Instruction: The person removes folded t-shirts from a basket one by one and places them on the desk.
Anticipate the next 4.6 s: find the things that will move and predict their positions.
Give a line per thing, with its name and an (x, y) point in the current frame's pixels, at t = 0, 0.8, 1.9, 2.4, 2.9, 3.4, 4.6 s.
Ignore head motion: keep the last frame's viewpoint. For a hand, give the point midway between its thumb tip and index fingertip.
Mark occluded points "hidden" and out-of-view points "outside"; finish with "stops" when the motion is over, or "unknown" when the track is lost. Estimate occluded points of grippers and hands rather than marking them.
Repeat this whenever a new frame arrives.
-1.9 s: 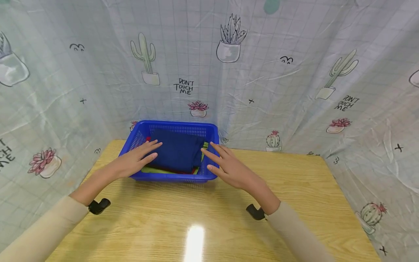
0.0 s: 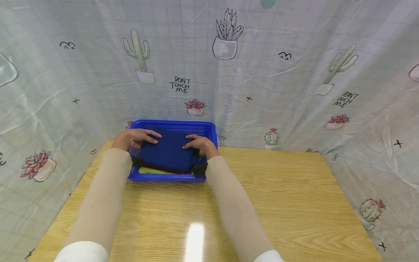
navy blue folded t-shirt: (169, 149) (167, 145) (188, 131) (215, 136) (241, 143) (262, 141) (276, 150)
left hand: (157, 139) (155, 134) (170, 122) (196, 128) (222, 134) (242, 133) (255, 143)
right hand: (182, 143) (182, 137) (202, 122) (230, 125) (256, 131) (275, 129) (288, 138)

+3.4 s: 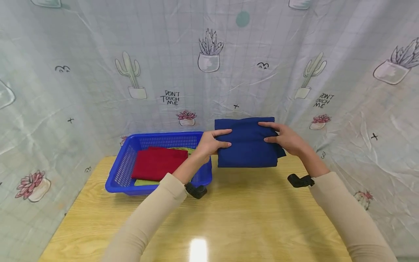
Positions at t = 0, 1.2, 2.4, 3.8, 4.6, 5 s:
navy blue folded t-shirt: (247, 142) (263, 151) (268, 164) stops
left hand: (231, 137) (245, 147) (251, 162) (244, 165) (174, 147) (141, 140)
right hand: (261, 131) (276, 140) (278, 158) (275, 153) (229, 149) (206, 144)

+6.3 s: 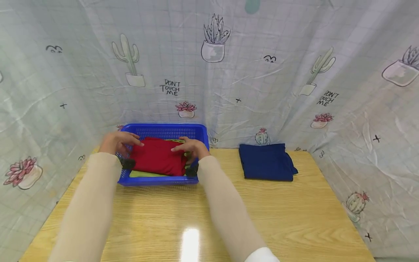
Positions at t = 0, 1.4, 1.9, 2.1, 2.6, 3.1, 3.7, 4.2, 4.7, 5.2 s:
red folded t-shirt: (158, 156) (163, 152) (164, 153) (165, 153) (167, 147) (173, 140) (198, 149) (225, 162) (246, 172) (255, 188)
left hand: (138, 142) (151, 139) (152, 146) (153, 146) (152, 142) (154, 135) (177, 142) (203, 154) (222, 163) (232, 179)
right hand: (173, 144) (169, 146) (171, 146) (171, 146) (175, 142) (181, 133) (210, 140) (238, 155) (257, 166) (264, 181)

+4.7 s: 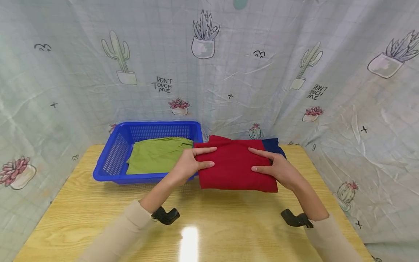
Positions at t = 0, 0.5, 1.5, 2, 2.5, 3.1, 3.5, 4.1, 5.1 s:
red folded t-shirt: (236, 164) (246, 179) (235, 186) (235, 185) stops
left hand: (214, 157) (226, 174) (213, 182) (214, 179) (202, 192) (162, 162) (140, 143) (134, 136) (146, 150)
right hand: (249, 160) (257, 175) (242, 183) (243, 181) (243, 174) (203, 156) (185, 137) (168, 129) (175, 142)

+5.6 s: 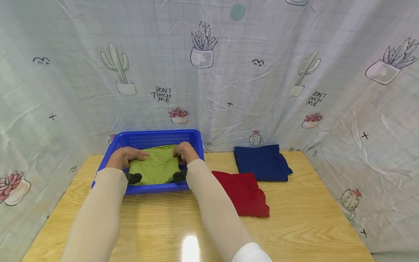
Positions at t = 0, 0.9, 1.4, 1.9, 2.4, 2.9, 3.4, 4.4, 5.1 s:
lime green folded t-shirt: (156, 164) (155, 162) (157, 154) (164, 146) (188, 145) (215, 150) (235, 160) (283, 175) (312, 199)
left hand: (144, 156) (143, 154) (142, 146) (148, 137) (166, 137) (192, 142) (211, 154) (260, 172) (290, 197)
right hand: (172, 154) (167, 150) (169, 144) (177, 134) (201, 131) (229, 137) (248, 146) (296, 161) (322, 186)

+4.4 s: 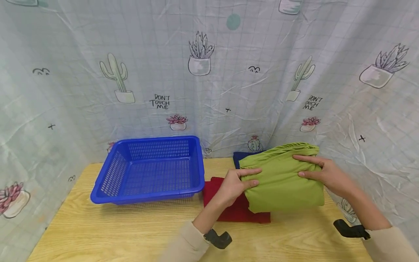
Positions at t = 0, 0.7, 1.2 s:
lime green folded t-shirt: (282, 179) (311, 202) (310, 214)
left hand: (259, 177) (290, 201) (287, 204)
right hand: (294, 165) (321, 189) (319, 200)

